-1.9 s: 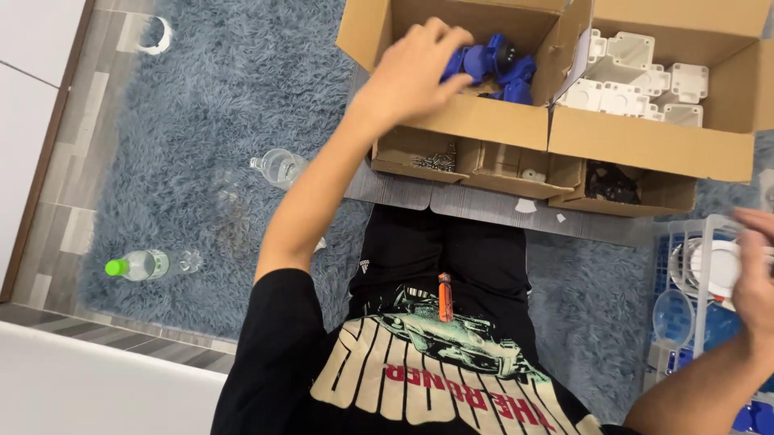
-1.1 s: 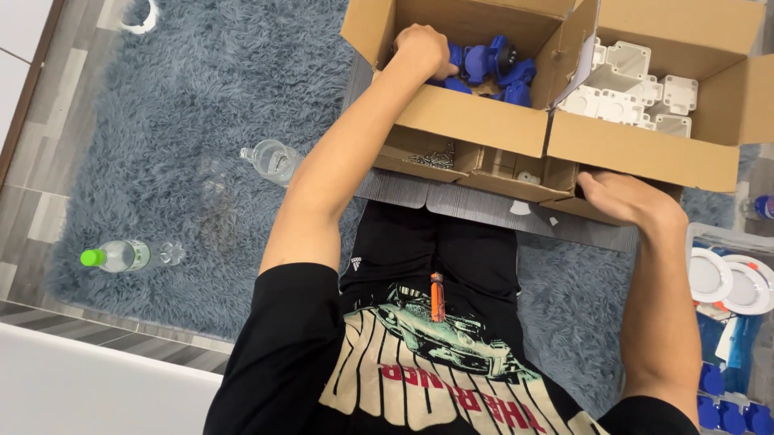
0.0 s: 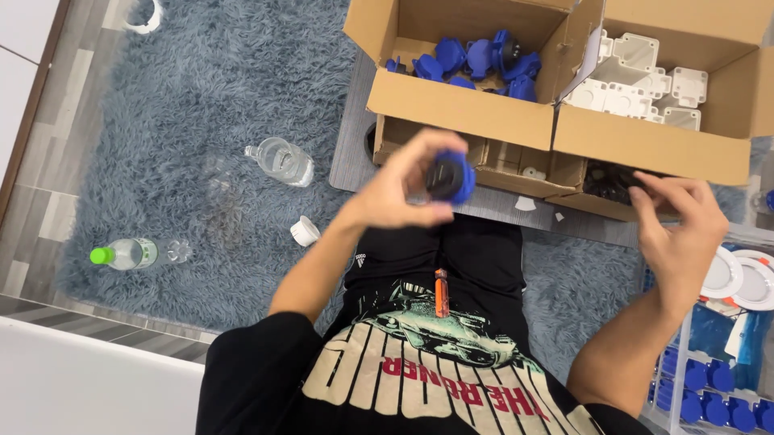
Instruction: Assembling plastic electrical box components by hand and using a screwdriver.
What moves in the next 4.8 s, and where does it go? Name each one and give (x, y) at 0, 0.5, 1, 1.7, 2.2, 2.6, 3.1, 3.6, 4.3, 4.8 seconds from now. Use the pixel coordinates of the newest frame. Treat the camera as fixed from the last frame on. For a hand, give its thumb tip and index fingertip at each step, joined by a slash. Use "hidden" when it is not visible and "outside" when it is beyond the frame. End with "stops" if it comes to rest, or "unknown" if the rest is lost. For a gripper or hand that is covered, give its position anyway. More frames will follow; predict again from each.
blue socket with black terminal back: (449, 179) (461, 217) (458, 198) (459, 191) stops
thin black gasket: (631, 181) (585, 216) (520, 215) (480, 221) (477, 224) (472, 227) (473, 225) (472, 225) (474, 231) (478, 216)
left hand: (446, 218)/(461, 149) (462, 237)/(466, 195) (458, 216)/(462, 186) (468, 227)/(476, 217) (461, 222)/(466, 219) (458, 223)/(463, 217) (460, 224)/(463, 216) (458, 226)/(463, 217) (462, 232)/(470, 226) (463, 234)/(466, 222)
right hand: (636, 193)/(644, 174) (600, 220)/(607, 212) (537, 221)/(537, 211) (486, 231)/(488, 221) (491, 229)/(491, 223) (486, 231)/(484, 224) (485, 230)/(489, 221) (486, 231)/(489, 221) (481, 235)/(481, 232) (494, 220)/(502, 212)

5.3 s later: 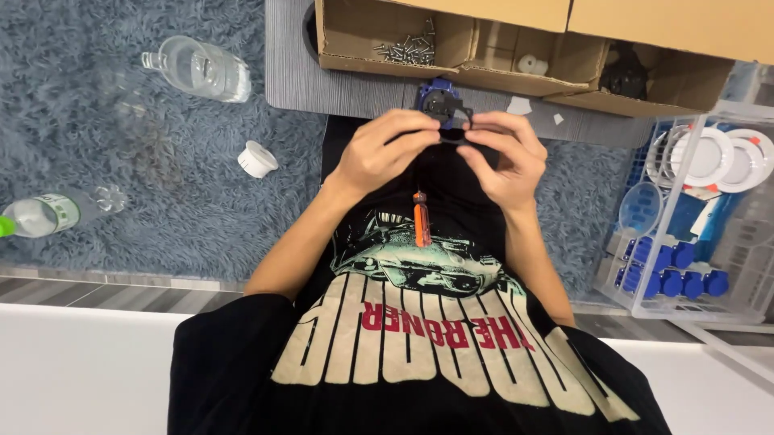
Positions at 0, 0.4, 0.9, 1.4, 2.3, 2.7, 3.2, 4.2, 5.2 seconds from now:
blue socket with black terminal back: (439, 103) (443, 109) (443, 109) (443, 105) (440, 102) (438, 105) (447, 119) (445, 151) (428, 142)
thin black gasket: (453, 124) (447, 113) (443, 111) (443, 106) (440, 105) (438, 106) hidden hidden hidden
left hand: (431, 131)/(440, 133) (423, 117)/(435, 120) (424, 116)/(434, 119) (430, 114)/(435, 117) (424, 126)/(419, 125) (429, 128)/(420, 124) (434, 139)/(428, 127) (430, 150)/(423, 149) (423, 171)/(421, 117)
right hand: (457, 143)/(469, 131) (456, 125)/(458, 125) (455, 121)/(456, 121) (457, 115)/(455, 118) (453, 122)/(450, 122) (452, 127)/(450, 126) (467, 108)/(463, 96) (484, 131)/(482, 131) outside

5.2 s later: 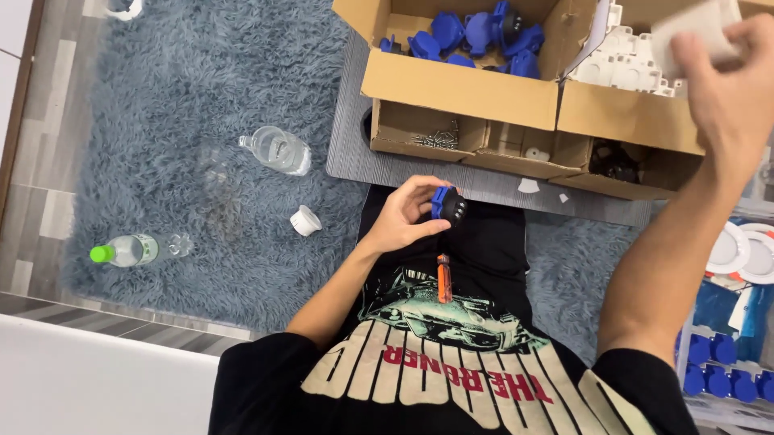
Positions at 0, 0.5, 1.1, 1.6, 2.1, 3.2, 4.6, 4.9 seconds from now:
blue socket with black terminal back: (449, 205) (439, 213) (466, 231) (467, 228) (451, 232) (438, 218) (435, 211) (435, 210)
white plastic housing box: (698, 36) (501, 232) (487, 233) (492, 232) (471, 226) (454, 211) (451, 204) (451, 204)
left hand: (445, 229)/(444, 187) (450, 238)/(450, 195) (468, 258)/(472, 212) (468, 242)/(477, 208) (463, 241)/(470, 191) (459, 233)/(456, 195) (458, 214)/(451, 189) (456, 212)/(451, 189)
right hand: (686, 44)/(724, 38) (492, 264)/(490, 199) (458, 254)/(473, 209) (458, 247)/(476, 206) (449, 245)/(461, 210) (456, 245)/(461, 192) (495, 135)/(511, 160) (496, 142)/(511, 155)

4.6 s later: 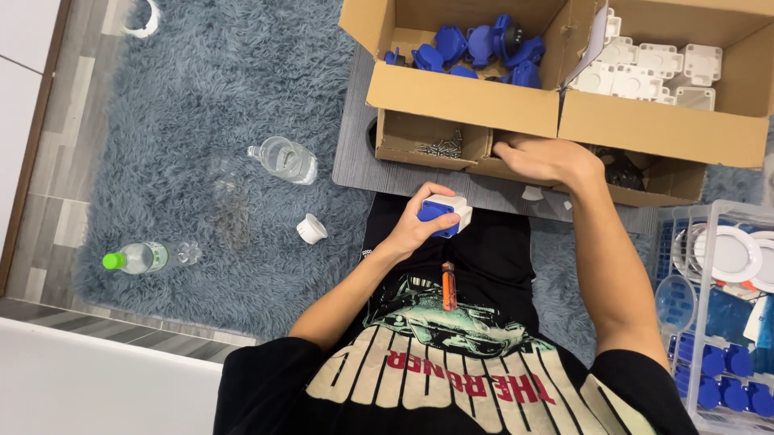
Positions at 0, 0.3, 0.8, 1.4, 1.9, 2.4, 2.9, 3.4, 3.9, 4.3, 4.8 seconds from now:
blue socket with black terminal back: (438, 217) (438, 217) (437, 216) (431, 216) (431, 216) (432, 216) (436, 218) (441, 222) (447, 229) (452, 228) (459, 235)
small white threaded plug: hidden hidden hidden (510, 196) (473, 215) (474, 218) (471, 218) (472, 220) (475, 221) (480, 218) (483, 220)
left hand: (460, 220)/(454, 196) (459, 218)/(454, 196) (457, 214)/(452, 194) (448, 209)/(447, 191) (446, 208)/(447, 191) (449, 210)/(448, 190) (455, 215)/(452, 193) (464, 219)/(459, 196) (475, 238)/(456, 206) (478, 238)/(460, 203) (482, 244)/(463, 205)
right hand: (496, 142)/(513, 166) (498, 149)/(514, 162) (496, 149)/(498, 158) (501, 209)/(510, 197) (477, 222)/(474, 211) (477, 225)/(481, 217) (476, 224)/(476, 218) (476, 222)/(474, 219) (474, 225)/(476, 214) (479, 222)/(481, 211) (484, 220)/(483, 216)

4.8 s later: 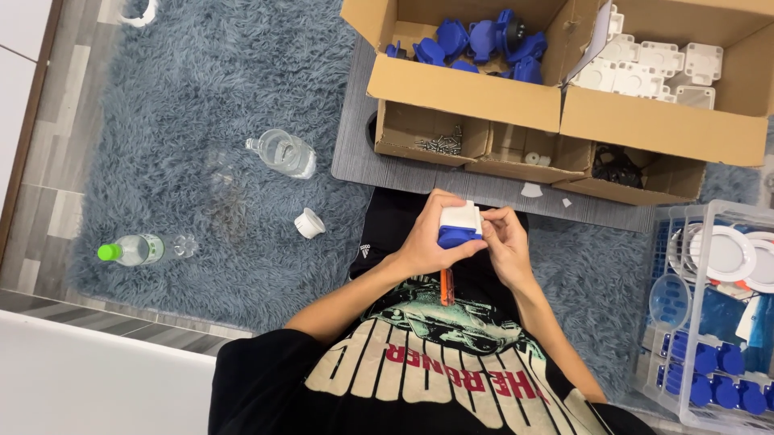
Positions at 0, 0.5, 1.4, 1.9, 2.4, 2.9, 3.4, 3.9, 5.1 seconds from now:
blue socket with black terminal back: (458, 236) (447, 231) (450, 246) (462, 267) (451, 252) (451, 277) (440, 285) (435, 218) (474, 194)
white plastic housing box: (461, 217) (458, 216) (460, 233) (467, 248) (458, 234) (462, 256) (462, 265) (449, 207) (459, 199)
small white threaded plug: (483, 221) (477, 226) (479, 238) hidden hidden hidden hidden (465, 214) hidden
orange-handled screwdriver: (446, 286) (446, 286) (446, 286) (446, 286) (446, 286) (446, 286) (442, 268) (439, 254) (613, 199)
left hand: (482, 245)/(463, 206) (472, 238)/(461, 205) (476, 262)/(465, 224) (483, 278)/(474, 237) (473, 264)/(464, 222) (473, 281)/(475, 250) (464, 286)/(463, 277) (458, 218)/(452, 195) (476, 217)/(466, 177)
right hand: (484, 220)/(482, 217) (469, 237)/(475, 223) (477, 250)/(475, 251) (495, 236)/(468, 258) (486, 231)/(470, 239) (478, 221)/(483, 260) (465, 245)/(476, 266) (453, 261)/(437, 252) (661, 222)/(722, 220)

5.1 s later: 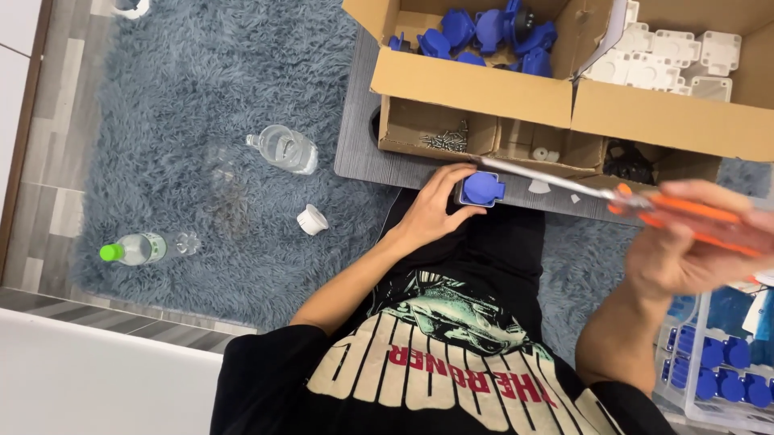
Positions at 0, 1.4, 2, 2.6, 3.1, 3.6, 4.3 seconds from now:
orange-handled screwdriver: (641, 205) (546, 144) (616, 154) (615, 154) (616, 157) (620, 155) (624, 161)
small metal screw: hidden (468, 130) (454, 126) (457, 125) (458, 124) (456, 127) (461, 148)
left hand: (483, 212)/(473, 171) (484, 201)/(473, 161) (455, 134)/(452, 107) (448, 131)/(453, 119) (443, 128)/(447, 118) (445, 138)/(451, 123) (451, 155)/(457, 147)
right hand: (679, 221)/(747, 220) (531, 147)/(572, 134) (631, 162)/(682, 158) (641, 158)/(695, 153) (652, 158)/(710, 159) (671, 158)/(725, 153) (649, 164)/(726, 149)

